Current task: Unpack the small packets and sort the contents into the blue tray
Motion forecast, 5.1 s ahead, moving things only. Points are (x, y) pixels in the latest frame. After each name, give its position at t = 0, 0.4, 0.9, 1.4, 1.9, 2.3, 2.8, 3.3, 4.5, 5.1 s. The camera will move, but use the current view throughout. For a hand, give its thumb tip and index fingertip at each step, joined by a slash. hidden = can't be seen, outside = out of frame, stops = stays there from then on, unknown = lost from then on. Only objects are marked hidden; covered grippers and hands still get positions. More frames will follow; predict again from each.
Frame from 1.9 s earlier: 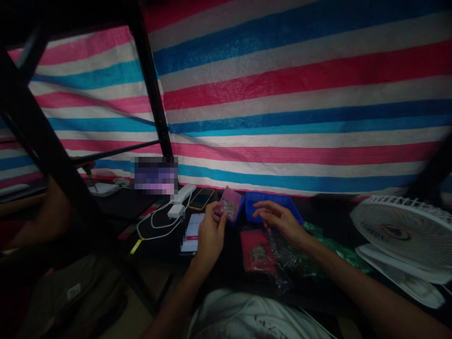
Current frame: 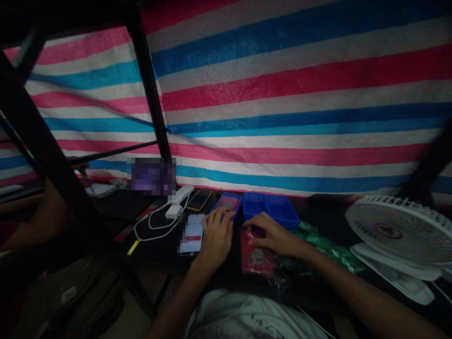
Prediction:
pink packet of small metal parts: (256, 252) (255, 252) (254, 236) (255, 235) (249, 219) (249, 220) (249, 226) (247, 221) (246, 222) (244, 218)
left hand: (230, 223)/(236, 215) (232, 224)/(237, 215) (236, 228)/(243, 219) (238, 240)/(254, 231) (235, 229)/(244, 216) (240, 232)/(237, 211) (238, 233)/(244, 226) (236, 229)/(243, 222) (233, 228)/(230, 207) (235, 228)/(243, 221)
right hand: (249, 244)/(242, 227) (251, 231)/(247, 232) (256, 215)/(254, 217) (256, 215)/(253, 215) (253, 222)/(255, 219) (255, 218)/(253, 220) (254, 220)/(248, 220) (255, 219)/(252, 218) stops

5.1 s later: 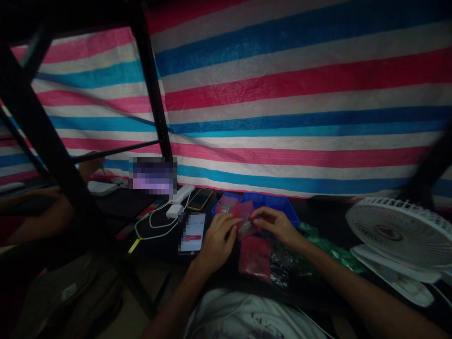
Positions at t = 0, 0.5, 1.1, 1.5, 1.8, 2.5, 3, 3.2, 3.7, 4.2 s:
pink packet of small metal parts: (245, 218) (248, 223) (249, 217) (244, 218) (243, 214) (227, 206) stops
left hand: (235, 228)/(244, 220) (239, 231)/(234, 206) (241, 233)/(234, 210) (232, 224)/(235, 217) (229, 225)/(233, 214) (234, 225)/(227, 208) (235, 226)/(232, 214) stops
right hand: (255, 221)/(253, 219) (254, 222)/(250, 216) (256, 221)/(253, 215) (253, 221)/(250, 217) (256, 215)/(252, 210) (258, 212)/(253, 210) (257, 213)/(253, 213) (257, 214)/(253, 215) (256, 216)/(251, 219) (256, 215)/(252, 218)

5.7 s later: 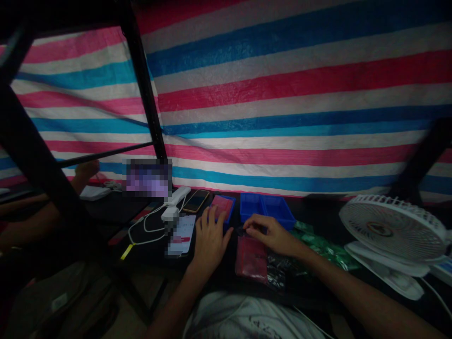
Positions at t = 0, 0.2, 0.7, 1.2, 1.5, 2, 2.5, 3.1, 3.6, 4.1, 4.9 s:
pink packet of small metal parts: (251, 257) (251, 257) (251, 257) (251, 252) (251, 241) (253, 231) (250, 228) (243, 227) (243, 226) stops
left hand: (229, 228)/(226, 214) (228, 229)/(227, 216) (227, 226)/(229, 216) (226, 226)/(228, 215) (233, 230)/(238, 219) (248, 251)/(253, 229) (237, 229)/(237, 228) (240, 229)/(240, 231) (239, 228)/(237, 226) (231, 226)/(231, 218) (231, 225)/(232, 226)
right hand: (248, 230)/(245, 231) (245, 260)/(242, 240) (245, 261)/(242, 244) (246, 249)/(240, 230) (249, 228)/(246, 221) (252, 217)/(251, 213) (258, 223)/(246, 223) (249, 222)/(246, 222) (249, 222)/(250, 226) (251, 217)/(252, 220) (258, 210)/(252, 220)

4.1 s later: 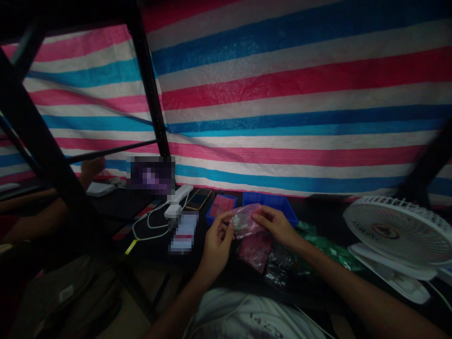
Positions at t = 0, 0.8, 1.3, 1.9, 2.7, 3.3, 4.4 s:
pink packet of small metal parts: (246, 221) (244, 221) (245, 220) (247, 215) (223, 205) stops
left hand: (233, 224)/(233, 216) (233, 223)/(234, 224) (232, 223)/(231, 213) (229, 229)/(240, 213) (221, 222)/(221, 204) (223, 226)/(225, 208) (223, 228)/(230, 213)
right hand: (253, 216)/(254, 219) (260, 209)/(254, 218) (255, 215)/(258, 220) (258, 209)/(259, 202) (258, 208)/(257, 204) (256, 211)/(254, 210) (255, 212)/(252, 214)

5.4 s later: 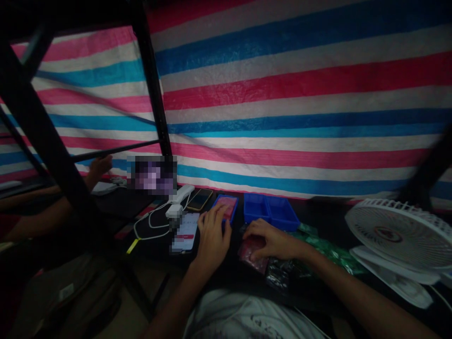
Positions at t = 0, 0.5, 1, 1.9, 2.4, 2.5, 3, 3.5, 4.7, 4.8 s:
pink packet of small metal parts: (253, 251) (255, 237) (255, 234) (244, 224) stops
left hand: (226, 222)/(230, 208) (237, 234)/(248, 221) (246, 243)/(253, 228) (232, 225)/(233, 223) (240, 225)/(239, 229) (240, 226)/(240, 229) (237, 227)/(235, 224) (239, 228)/(242, 225) (235, 226)/(233, 222) (235, 226)/(232, 220)
right hand: (252, 264)/(243, 242) (251, 232)/(251, 229) (252, 228)/(249, 224) (252, 225)/(248, 218) (257, 216)/(257, 220) (256, 216)/(257, 220) (257, 216)/(255, 210) (259, 213)/(262, 210) (258, 215)/(259, 218) (258, 215)/(259, 217)

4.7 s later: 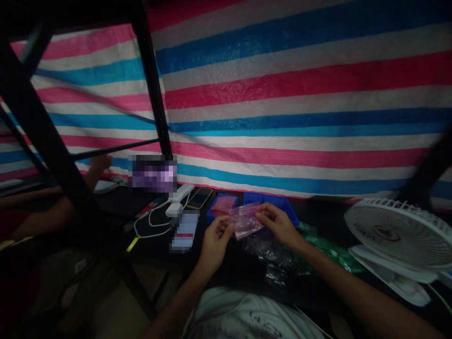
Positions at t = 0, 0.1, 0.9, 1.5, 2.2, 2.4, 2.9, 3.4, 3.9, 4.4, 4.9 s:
pink packet of small metal parts: (246, 221) (246, 221) (245, 222) (249, 220) (226, 202) stops
left hand: (234, 224)/(232, 220) (234, 224)/(231, 218) (235, 227)/(229, 212) (235, 228)/(242, 220) (229, 226)/(221, 206) (226, 225)/(220, 207) (222, 225)/(222, 211) (225, 228)/(227, 211) (227, 228)/(229, 214) (226, 227)/(229, 216) (228, 228)/(230, 212)
right hand: (257, 214)/(258, 216) (257, 214)/(258, 215) (255, 219)/(256, 219) (258, 214)/(258, 214) (261, 208)/(258, 208) (260, 209)/(257, 208) (259, 210)/(256, 210) (259, 210)/(256, 211) (259, 211)/(255, 211) (257, 214)/(254, 214) (248, 242)/(240, 230)

